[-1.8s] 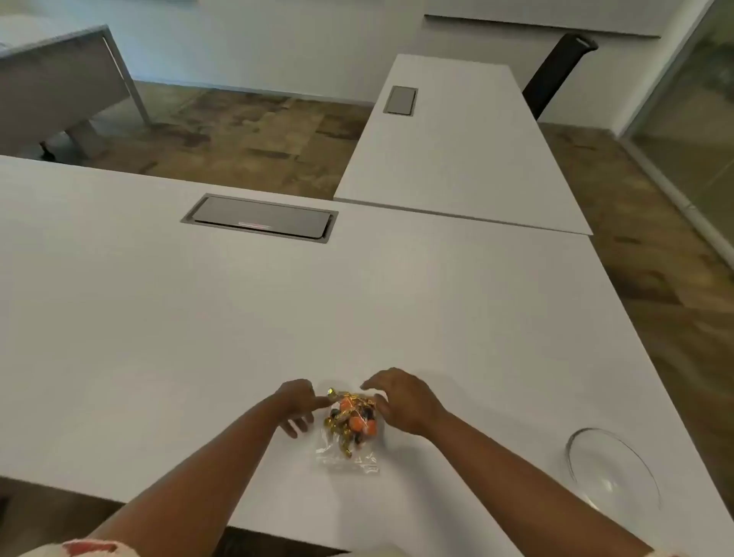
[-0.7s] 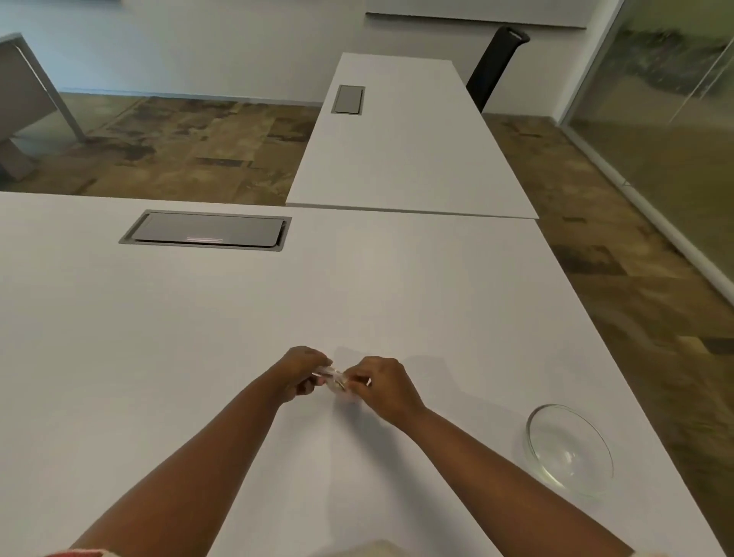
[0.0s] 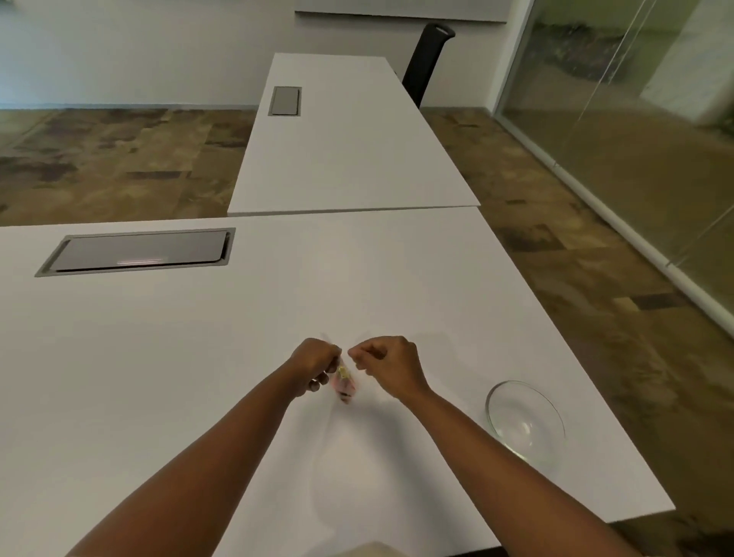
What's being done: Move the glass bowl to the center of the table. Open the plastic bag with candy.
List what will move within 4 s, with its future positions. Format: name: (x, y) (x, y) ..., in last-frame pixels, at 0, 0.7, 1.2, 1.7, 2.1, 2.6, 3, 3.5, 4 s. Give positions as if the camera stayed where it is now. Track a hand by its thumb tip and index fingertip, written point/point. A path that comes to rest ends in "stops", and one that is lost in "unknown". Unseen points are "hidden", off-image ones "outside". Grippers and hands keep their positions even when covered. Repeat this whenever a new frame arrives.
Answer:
clear plastic bag: (342, 377) (353, 373) (339, 369) (343, 375) (354, 374) (363, 369) (366, 370) (370, 364) (369, 359)
glass bowl: (525, 423) (521, 423) (445, 389) (436, 388) (431, 394) stops
bunch of orange and gold candies: (343, 385) (356, 385) (339, 380) (345, 385) (355, 379) (364, 375) (366, 376) stops
left hand: (333, 358)/(334, 365) (350, 358)/(345, 365) (330, 355)/(328, 360) (333, 359)/(331, 362) (345, 350)/(344, 359) (367, 327)/(354, 353) (365, 329)/(359, 354) (360, 330)/(361, 353) (362, 328)/(366, 349)
right hand: (351, 354)/(352, 356) (522, 393)/(519, 395) (468, 375)/(458, 377) (453, 373)/(456, 377) (353, 360)/(362, 352) (362, 342)/(362, 341) (357, 352)/(362, 346) (362, 340)/(362, 340) (366, 332)/(359, 344)

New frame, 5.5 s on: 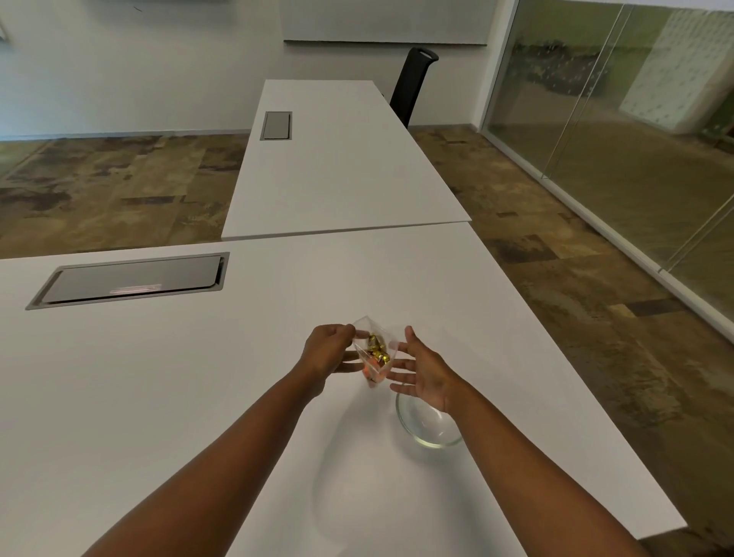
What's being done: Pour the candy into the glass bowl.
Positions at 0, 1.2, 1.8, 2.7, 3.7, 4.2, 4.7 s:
clear plastic bag: (375, 351) (433, 381) (431, 383) (427, 381) (422, 373) (425, 363) (434, 359)
bunch of orange and gold candies: (376, 358) (441, 387) (434, 393) (429, 407) (426, 418) stops
gold-wrapped candy: hidden hidden (355, 460) (355, 460) (355, 460) (329, 469) (375, 429)
left hand: (351, 332)/(370, 337) (406, 383)/(404, 379) (404, 384)/(404, 381) (400, 395)/(402, 386) (394, 389)/(395, 384) (334, 463)/(315, 442) (366, 431)/(358, 429)
right hand: (404, 329)/(383, 348) (436, 396)/(439, 368) (439, 390)/(439, 364) (439, 380)/(435, 370) (437, 355)/(434, 344) (447, 354)/(446, 343) (457, 352)/(455, 343)

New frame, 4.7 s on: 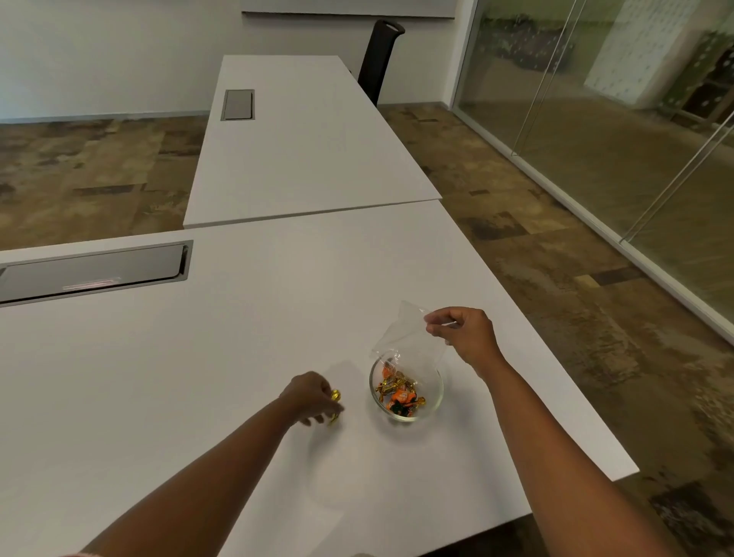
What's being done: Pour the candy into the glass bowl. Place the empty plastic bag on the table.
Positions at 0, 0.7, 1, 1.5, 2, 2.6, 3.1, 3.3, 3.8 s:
clear plastic bag: (408, 336) (410, 340) (395, 347) (328, 371) (329, 426) (330, 437) stops
glass bowl: (407, 386) (407, 386) (407, 386) (407, 386) (405, 385) (395, 372) (355, 331) (349, 310) (338, 262)
bunch of orange and gold candies: (399, 392) (399, 392) (399, 392) (399, 392) (398, 390) (388, 378) (350, 339) (345, 319) (335, 271)
left hand: (341, 410)/(333, 409) (379, 368)/(378, 373) (364, 312)/(373, 321) (308, 363)/(311, 362) (304, 421)/(304, 423) (312, 362)/(311, 374) (326, 326)/(341, 335) (322, 310)/(336, 317) (315, 268)/(325, 276)
right hand: (427, 327)/(425, 319) (439, 325)/(439, 315) (405, 331)/(407, 320) (405, 330)/(404, 334) (417, 372)/(424, 377) (420, 362)/(408, 359) (376, 323)/(373, 324) (365, 303)/(367, 308) (358, 268)/(357, 260)

